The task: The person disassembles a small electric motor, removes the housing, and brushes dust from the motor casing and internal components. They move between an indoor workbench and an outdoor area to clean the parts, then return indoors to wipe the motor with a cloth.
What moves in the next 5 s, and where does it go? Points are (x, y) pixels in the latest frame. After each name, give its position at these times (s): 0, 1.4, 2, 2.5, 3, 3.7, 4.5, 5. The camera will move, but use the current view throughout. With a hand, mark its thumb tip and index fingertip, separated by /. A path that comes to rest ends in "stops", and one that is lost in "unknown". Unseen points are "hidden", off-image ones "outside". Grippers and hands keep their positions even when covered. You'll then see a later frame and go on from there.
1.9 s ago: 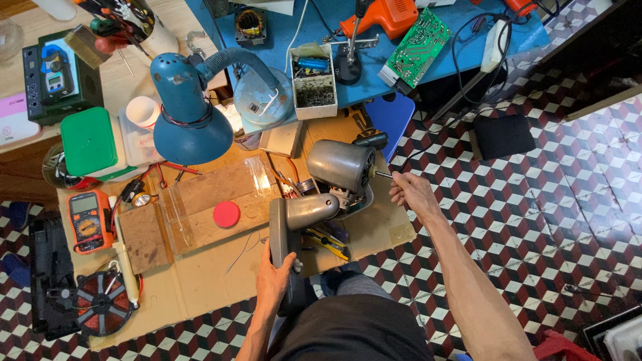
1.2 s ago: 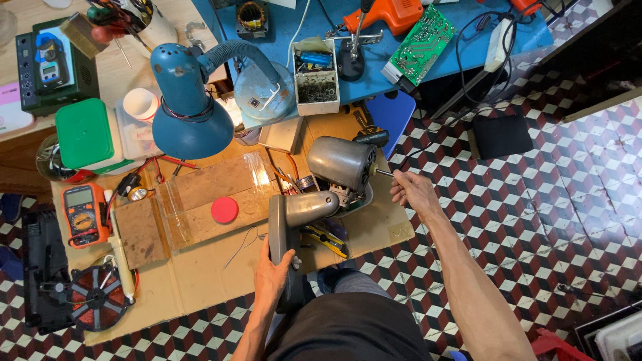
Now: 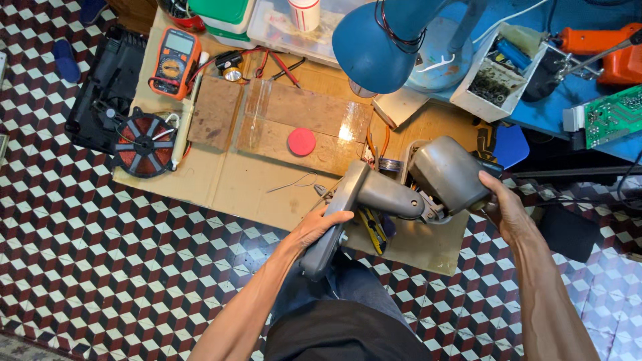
gray fan base with neck and motor: (373, 193) (177, 132) (247, 168) (277, 150) (277, 145) (284, 154) (277, 144) (281, 150)
gray vented motor housing: (447, 174) (259, 110) (311, 171) (336, 154) (336, 144) stops
left hand: (349, 214)/(349, 214) (118, 183)/(62, 113) (193, 184)/(198, 132) (231, 162)/(230, 117) (240, 151)/(231, 112) (324, 107)/(329, 105) (322, 98)/(325, 96) (323, 107)/(328, 101)
right hand: (484, 174)/(471, 176) (307, 105)/(296, 101) (353, 175)/(350, 177) (367, 161)/(367, 165) (376, 154)/(374, 161) (372, 149)/(365, 156) (370, 143)/(368, 156) (372, 147)/(370, 160)

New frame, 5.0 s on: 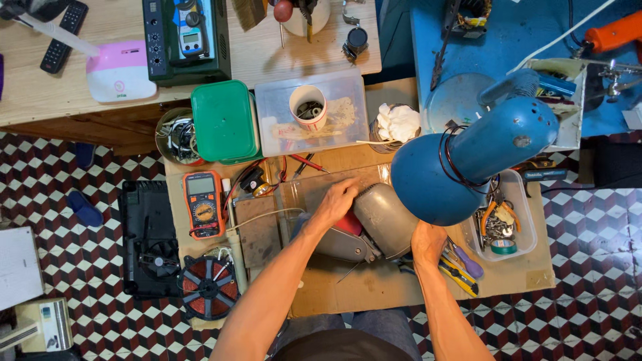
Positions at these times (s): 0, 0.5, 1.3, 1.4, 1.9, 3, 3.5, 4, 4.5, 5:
gray fan base with neck and motor: (336, 244) (342, 247) (335, 244) (334, 244) (340, 247) (343, 256) (344, 257) (342, 258) (336, 254) (326, 258)
gray vented motor housing: (384, 219) (385, 220) (384, 221) (384, 221) (388, 220) (394, 237) (400, 242) (401, 242) stops
left hand: (358, 187)/(359, 177) (360, 181)/(359, 176) (363, 185)/(363, 189) (363, 184)/(364, 187) (370, 189)/(361, 187) (401, 218)/(379, 198) (406, 237)/(389, 200) (408, 234)/(397, 203) (406, 230)/(392, 201) (408, 247)/(385, 201)
right hand: (426, 210)/(426, 217) (427, 209)/(426, 215) (430, 212)/(432, 210) (431, 211)/(432, 209) (443, 218)/(434, 215) (413, 262)/(416, 253) (418, 261)/(416, 252) (419, 261)/(417, 251) (417, 262)/(414, 255) (446, 261)/(450, 244)

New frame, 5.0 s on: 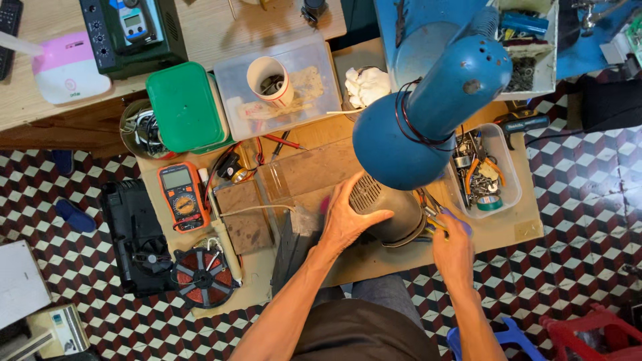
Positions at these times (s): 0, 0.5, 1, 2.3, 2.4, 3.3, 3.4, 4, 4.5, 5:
gray fan base with neck and motor: (309, 236) (325, 241) (319, 233) (315, 224) (315, 224) (326, 229) (325, 229) (330, 227) (327, 228) (317, 224)
gray vented motor housing: (386, 209) (376, 208) (372, 204) (366, 196) stops
left hand: (390, 214)/(363, 170) (364, 193)/(360, 174) (359, 177)/(350, 169) (342, 154)/(336, 156) (342, 154)/(334, 158) (351, 167)/(353, 165) (351, 169)/(352, 165) (353, 163)/(348, 165) (340, 153)/(344, 153) (341, 152)/(342, 151)
right hand: (432, 223)/(435, 206) (368, 202)/(381, 171) (355, 209)/(374, 164) (346, 191)/(367, 157) (346, 191)/(368, 158) (347, 188)/(365, 161) (346, 189)/(366, 159) (347, 186)/(366, 161) (346, 188)/(370, 160) (344, 185)/(371, 158)

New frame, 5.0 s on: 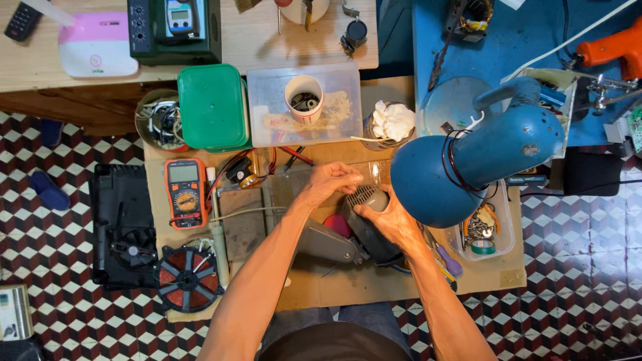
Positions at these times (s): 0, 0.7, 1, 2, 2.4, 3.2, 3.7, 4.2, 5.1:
gray fan base with neck and motor: (323, 243) (326, 244) (327, 239) (334, 245) (338, 251) (314, 259) (318, 256) (321, 255) (311, 252)
gray vented motor housing: (374, 221) (375, 219) (379, 212) (381, 216) (390, 229) (397, 246) (394, 244) (394, 244) (381, 218)
left hand: (356, 177)/(356, 175) (360, 185)/(345, 170) (364, 195)/(350, 180) (378, 210)/(353, 181) (391, 223)/(359, 184) (401, 269)/(384, 209) (400, 267)/(383, 208) (399, 271)/(384, 211) (383, 233)/(353, 179)
right hand: (357, 209)/(384, 187) (360, 205)/(383, 184) (393, 234)/(416, 204) (377, 261)/(426, 224) (380, 270)/(432, 237) (388, 281)/(433, 252) (390, 234)/(393, 226) (391, 224)/(394, 225) (424, 228)/(430, 211)

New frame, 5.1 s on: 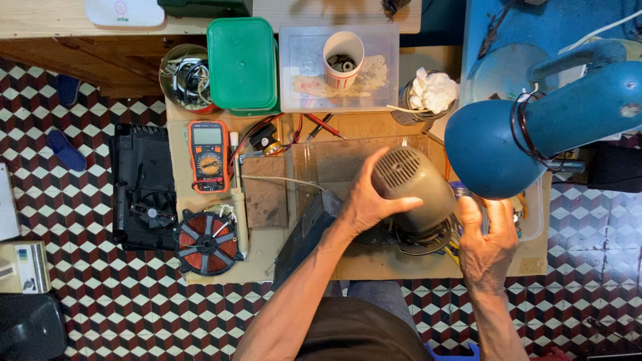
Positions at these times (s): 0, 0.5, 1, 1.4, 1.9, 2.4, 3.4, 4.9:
gray fan base with neck and motor: (331, 223) (338, 207) (342, 208) (363, 206) (337, 201) (366, 188) (376, 161) (376, 161)
gray vented motor housing: (413, 190) (326, 148) (303, 164) (323, 190) (367, 223) (345, 228) (275, 173) outside
left hand: (415, 204)/(385, 148) (305, 150)/(288, 131) (251, 174)/(288, 162) (269, 196)/(309, 186) (316, 239)/(349, 220) (302, 260)/(332, 232) (238, 158)/(259, 157) outside
right hand: (461, 201)/(468, 184) (432, 195)/(442, 175) (457, 227)/(469, 211) (434, 245)/(441, 225) (458, 263)/(459, 239) (429, 246)/(422, 238) outside outside

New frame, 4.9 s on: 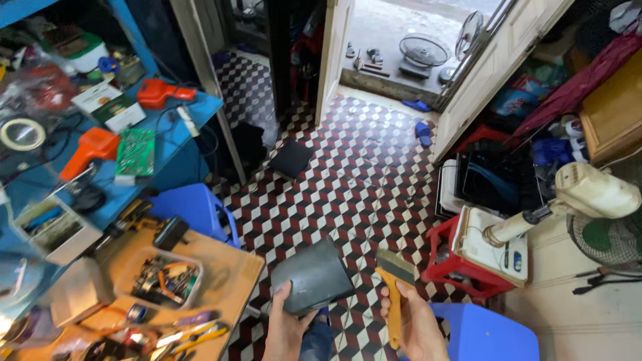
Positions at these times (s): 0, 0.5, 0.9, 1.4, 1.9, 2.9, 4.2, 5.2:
gray vented motor housing: (312, 278) (372, 122) (405, 54) outside outside outside outside outside
paintbrush with orange handle: (394, 287) (442, 179) (472, 110) outside outside outside outside outside
left hand: (284, 282)/(291, 282) (350, 111)/(355, 130) (390, 46)/(394, 61) outside/(396, 9) outside outside outside outside
right hand: (400, 281)/(386, 279) (452, 188)/(448, 182) (471, 111)/(469, 118) outside outside outside outside outside

